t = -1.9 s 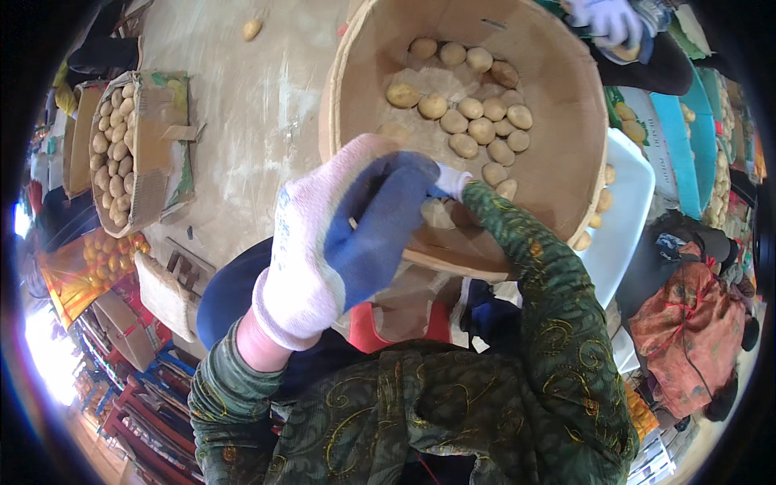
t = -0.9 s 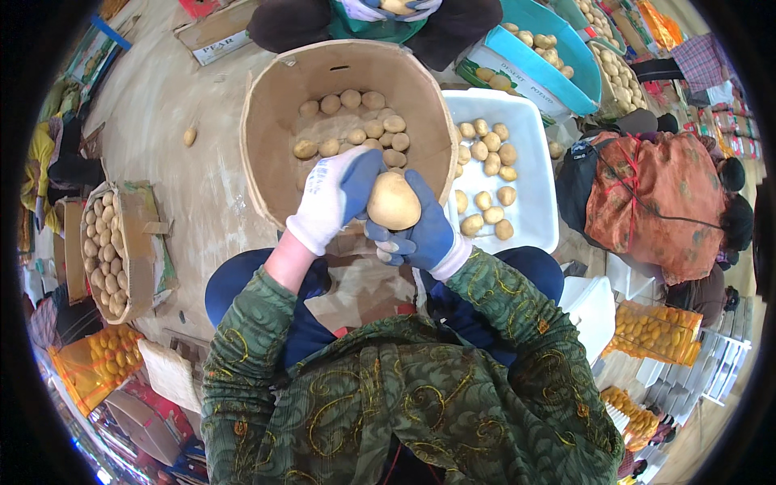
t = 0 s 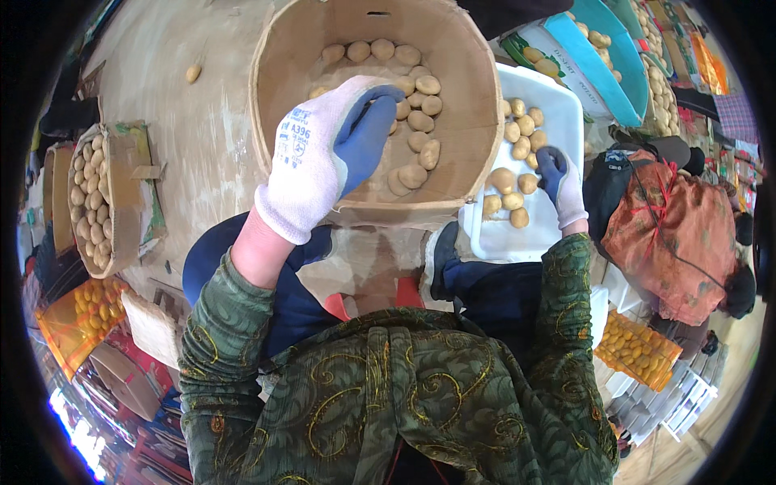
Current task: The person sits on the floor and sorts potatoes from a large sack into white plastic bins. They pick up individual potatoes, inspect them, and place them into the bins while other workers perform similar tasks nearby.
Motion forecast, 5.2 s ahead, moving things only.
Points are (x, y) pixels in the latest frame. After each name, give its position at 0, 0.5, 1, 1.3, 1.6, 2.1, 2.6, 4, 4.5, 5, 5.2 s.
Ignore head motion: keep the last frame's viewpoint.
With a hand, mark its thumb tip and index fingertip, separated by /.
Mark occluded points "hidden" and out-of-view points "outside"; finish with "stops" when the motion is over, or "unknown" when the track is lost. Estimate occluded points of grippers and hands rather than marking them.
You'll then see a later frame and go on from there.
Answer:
yellow potato: hidden hidden (391, 134) (419, 154) (429, 178) (446, 169) (535, 177) hidden hidden hidden hidden
oblong yellow potato: hidden hidden hidden hidden hidden hidden hidden (364, 129) (430, 164) (435, 164) (479, 158)
left hand: (382, 107)/(393, 94) (360, 121)/(374, 99) (345, 115)/(350, 94) (417, 173)/(410, 113) (417, 169)/(428, 131) (459, 194)/(462, 129) (345, 101)/(363, 95) (354, 146)/(340, 105) (433, 174)/(431, 130) (405, 121)/(417, 120) (408, 131)/(414, 125)
right hand: (532, 152)/(533, 154) (410, 180)/(402, 175) (384, 160)/(385, 121) (405, 181)/(416, 127) (405, 203)/(425, 146) (474, 132)/(421, 138) (533, 157)/(539, 151) (352, 158)/(363, 114) (407, 192)/(422, 142) (418, 189)/(440, 139) (491, 158)/(475, 138)

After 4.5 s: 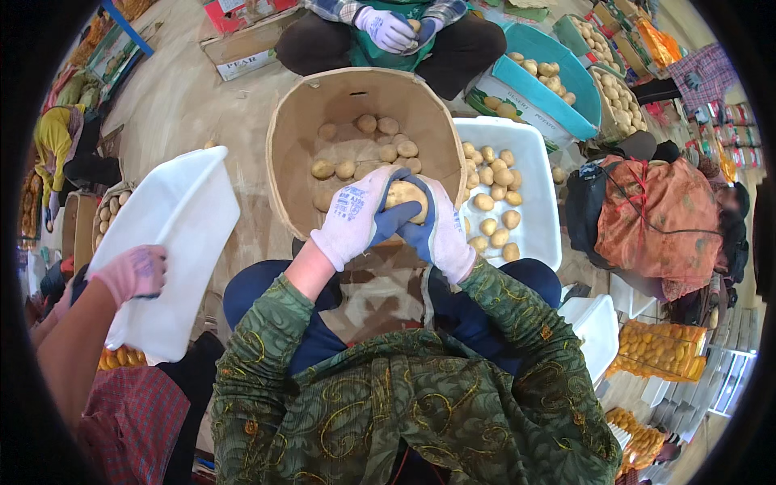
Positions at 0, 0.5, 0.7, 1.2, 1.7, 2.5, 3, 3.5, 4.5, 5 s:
oblong yellow potato: (406, 199) (412, 200) (450, 193) hidden hidden hidden hidden hidden hidden hidden
round yellow potato: (410, 217) (410, 217) (410, 217) (410, 217) (403, 215) (394, 211) (407, 192) (415, 200) (406, 193) (405, 197)
left hand: (409, 206)/(403, 174) (384, 170)/(394, 170) (387, 178)/(392, 174) (364, 177)/(371, 169) (347, 202)/(352, 181) (342, 192)/(345, 176) (416, 215)/(405, 159) (401, 164)/(405, 156) (391, 166)/(400, 170) (397, 178)/(397, 172)
right hand: (393, 224)/(398, 184) (401, 220)/(414, 181) (458, 189)/(445, 179) (420, 155)/(410, 149) (411, 231)/(405, 229) (394, 210)/(394, 207) (410, 194)/(393, 170) (424, 189)/(400, 189) (428, 182)/(415, 177) (424, 189)/(415, 182)

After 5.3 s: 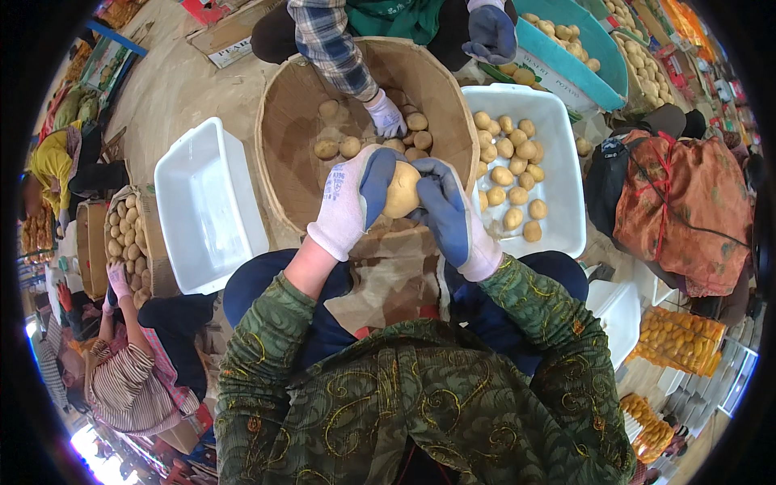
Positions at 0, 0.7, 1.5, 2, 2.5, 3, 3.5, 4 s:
round yellow potato: (400, 189) (589, 39) hidden hidden hidden hidden hidden hidden
tan oval potato: hidden hidden hidden hidden (379, 188) (405, 246) (402, 251) (428, 261)
left hand: (389, 164)/(394, 160) (401, 183)/(407, 172) (353, 186)/(358, 166) (334, 195)/(337, 179) (382, 210)/(381, 160) (396, 216)/(408, 195) (417, 257)/(406, 225) (441, 281)/(437, 236)
right hand: (416, 186)/(413, 166) (609, 59)/(586, 50) (413, 215)/(407, 209) (410, 222)/(407, 213) (377, 182)/(372, 167) (427, 221)/(399, 228) (428, 227)/(389, 234) (457, 245)/(416, 233)

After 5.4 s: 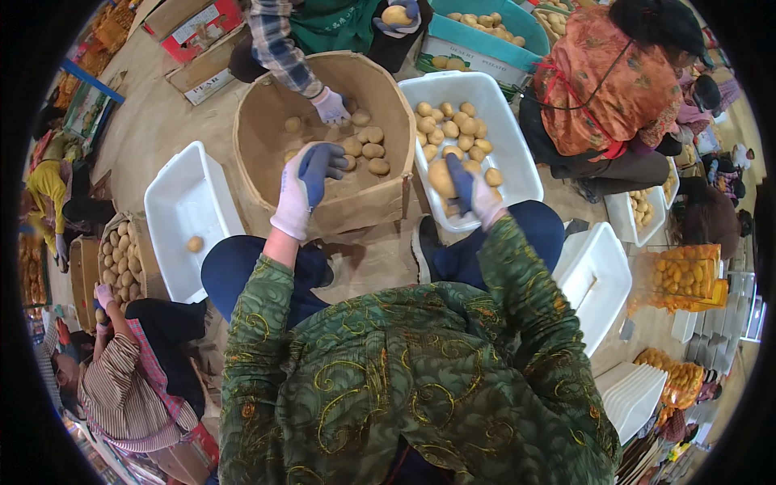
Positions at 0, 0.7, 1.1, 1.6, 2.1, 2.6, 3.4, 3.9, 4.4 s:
large oval potato: hidden hidden hidden hidden (331, 152) (328, 149) (336, 146) (337, 134) (331, 143)
left hand: (325, 148)/(340, 152) (290, 181)/(288, 178) (302, 193)/(299, 187) (305, 188)/(301, 189) (320, 122)/(323, 139) (336, 135)/(332, 122) (338, 135)/(328, 126) (329, 122)/(334, 118) (322, 126)/(321, 124)
right hand: (449, 161)/(444, 175) (352, 167)/(346, 163) (343, 187)/(349, 186) (346, 188)/(345, 179) (336, 136)/(333, 129) (313, 171)/(310, 142) (341, 122)/(323, 141) (348, 115)/(323, 140) (342, 121)/(320, 143)

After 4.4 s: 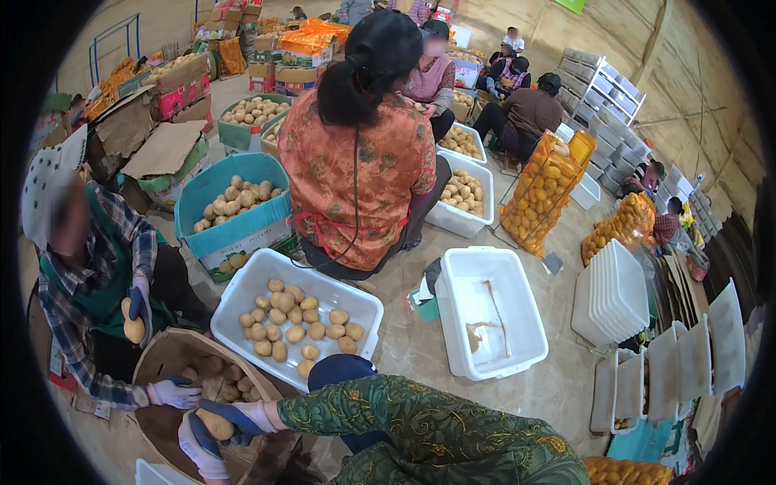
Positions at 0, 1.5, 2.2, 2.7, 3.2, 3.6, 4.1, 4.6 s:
left hand: (198, 417)/(196, 411) (201, 415)/(200, 412) (206, 417)/(197, 405) (190, 419)/(192, 407) (233, 419)/(194, 395) (192, 414)/(196, 409) (193, 408)/(192, 397) (190, 371)/(200, 370)
right hand: (204, 407)/(209, 428) (203, 399)/(213, 434) (206, 405)/(207, 423) (213, 405)/(210, 417) (210, 380)/(211, 410) (212, 389)/(216, 430) (217, 409)/(238, 442) (272, 465)/(279, 460)

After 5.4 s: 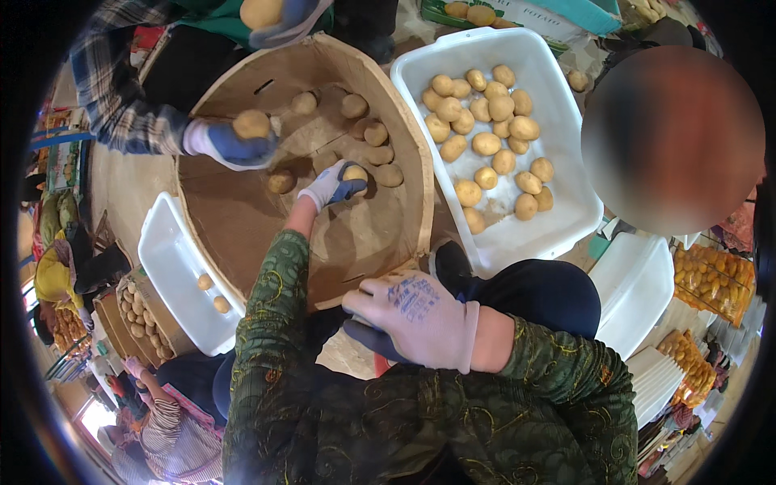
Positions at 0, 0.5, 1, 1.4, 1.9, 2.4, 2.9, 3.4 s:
tan potato: (355, 178) (348, 194) (353, 240) (349, 252) (326, 266) (440, 225) (503, 176) hidden
left hand: (359, 185)/(356, 166) (339, 169)/(356, 162) (365, 284)/(337, 216) (360, 270)/(331, 224) (358, 285)/(328, 232) (272, 229)/(292, 231) (286, 220)/(281, 210) (283, 217)/(280, 210)
right hand: (362, 323)/(355, 306) (381, 182)/(347, 195) (365, 189)/(329, 224) (349, 197)/(315, 257) (341, 287)/(321, 233) (479, 193)/(423, 204) (339, 165)/(302, 171) (381, 210)/(325, 188)

